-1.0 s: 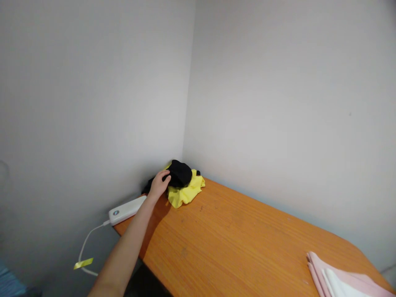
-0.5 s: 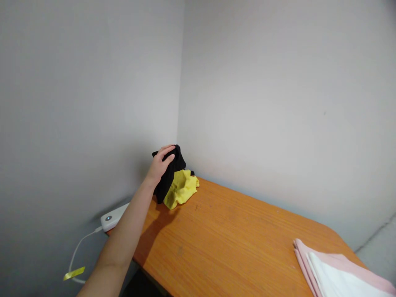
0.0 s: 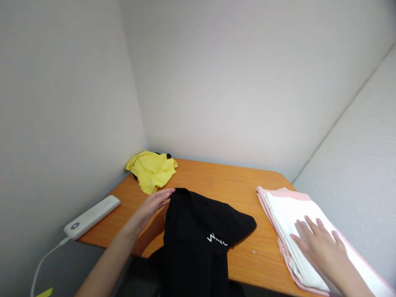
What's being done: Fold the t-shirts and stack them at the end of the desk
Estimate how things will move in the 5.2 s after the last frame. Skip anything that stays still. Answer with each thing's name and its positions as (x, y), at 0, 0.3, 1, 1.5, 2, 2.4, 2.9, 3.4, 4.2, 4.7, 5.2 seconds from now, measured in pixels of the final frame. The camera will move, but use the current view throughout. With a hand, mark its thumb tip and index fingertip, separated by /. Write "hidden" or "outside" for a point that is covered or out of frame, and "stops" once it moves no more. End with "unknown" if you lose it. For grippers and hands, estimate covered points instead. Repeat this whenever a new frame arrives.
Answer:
black t-shirt with heart logo: (199, 235) (199, 245) (207, 259) (235, 280) (239, 209) (219, 220) (214, 215) (214, 215) (210, 222) stops
left hand: (170, 194)/(176, 191) (170, 222)/(164, 215) (186, 244)/(178, 244) (152, 192)/(143, 180) (165, 150)/(157, 133) (171, 172)/(172, 171) (160, 177)/(161, 174) (187, 198)/(188, 186) (191, 192)/(189, 180) (203, 192)/(201, 182) (203, 192)/(202, 182)
right hand: (292, 236)/(290, 221) (243, 234)/(236, 215) (235, 225)/(234, 218) (319, 201)/(323, 190) (302, 180)/(298, 166) (249, 197)/(248, 186) (220, 243)/(220, 218) (228, 258)/(230, 227) (240, 182)/(242, 180) (222, 188)/(226, 179) (220, 193)/(224, 183)

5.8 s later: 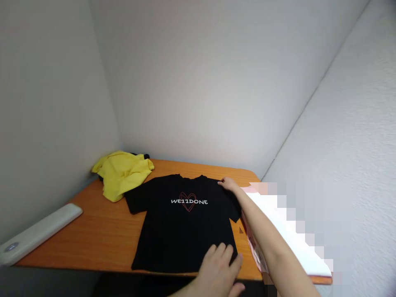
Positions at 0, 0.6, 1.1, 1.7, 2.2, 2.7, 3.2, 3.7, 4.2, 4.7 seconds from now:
black t-shirt with heart logo: (187, 221) (199, 226) (181, 232) (173, 234) (169, 238) (175, 227) (179, 222) (177, 222) (174, 224) (174, 224)
left hand: (247, 296)/(243, 258) (233, 271)/(245, 264) (177, 269)/(182, 271) (154, 269)/(151, 273) (155, 271)/(152, 278) (146, 218)/(146, 225) (180, 202)/(181, 188) (179, 206)/(177, 188) (163, 195)/(162, 185) (151, 192)/(143, 193)
right hand: (219, 183)/(221, 184) (224, 174)/(228, 175) (184, 173)/(188, 167) (177, 188)/(183, 187) (149, 183)/(152, 186) (194, 169)/(194, 171) (196, 177)/(198, 177) (185, 181)/(184, 178) (167, 201)/(171, 184) (166, 206)/(169, 185)

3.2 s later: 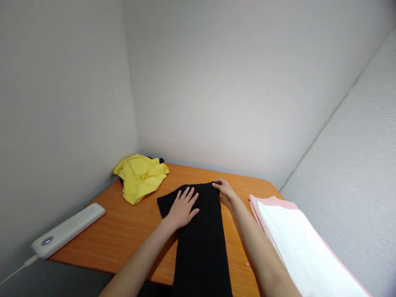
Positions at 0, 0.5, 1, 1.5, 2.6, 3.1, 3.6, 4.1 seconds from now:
left hand: (198, 210)/(198, 196) (196, 214)/(193, 195) (180, 201)/(178, 191) (168, 197)/(160, 198) (196, 202)/(201, 194) (182, 192)/(179, 184) (170, 197)/(166, 201) unknown
right hand: (212, 185)/(214, 185) (202, 188)/(200, 185) (184, 208)/(187, 190) (184, 213)/(187, 192) outside/(181, 257) (192, 238)/(191, 204) (180, 218)/(188, 191) (183, 220)/(185, 198)

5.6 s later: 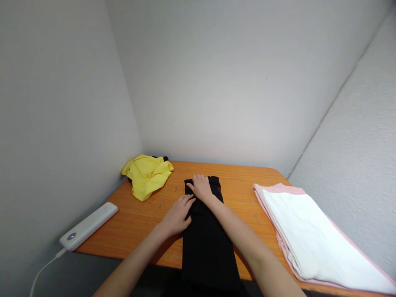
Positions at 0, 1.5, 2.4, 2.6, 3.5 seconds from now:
black t-shirt with heart logo: (205, 227) (205, 226) (209, 241) (209, 222) (206, 216)
left hand: (188, 216)/(198, 200) (188, 225)/(198, 211) (187, 274)/(200, 253) (191, 231)/(194, 233) (198, 206)/(197, 197)
right hand: (188, 184)/(194, 181) (207, 240)/(204, 211) (244, 283)/(222, 267) (229, 238)/(226, 245) (215, 210)/(218, 203)

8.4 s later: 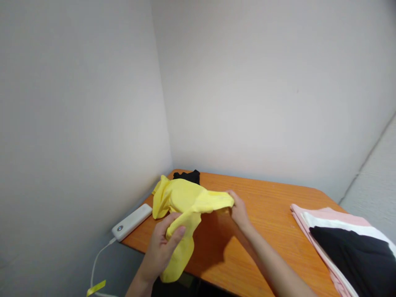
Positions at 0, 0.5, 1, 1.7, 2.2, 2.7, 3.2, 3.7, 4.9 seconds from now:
yellow t-shirt: (184, 210) (273, 256) (216, 236) (222, 218) (211, 219) (196, 221) (234, 236) stops
left hand: (182, 227)/(184, 219) (221, 235)/(223, 230) (194, 201)/(192, 201) (179, 176)/(180, 177) unknown

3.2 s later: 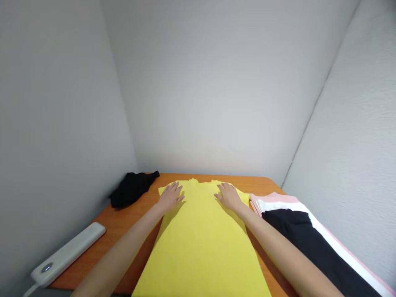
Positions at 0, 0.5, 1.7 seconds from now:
left hand: (183, 195)/(182, 186) (184, 198)/(179, 190) (190, 212)/(189, 202)
right hand: (217, 194)/(219, 186) (214, 195)/(219, 187) (199, 215)/(204, 201)

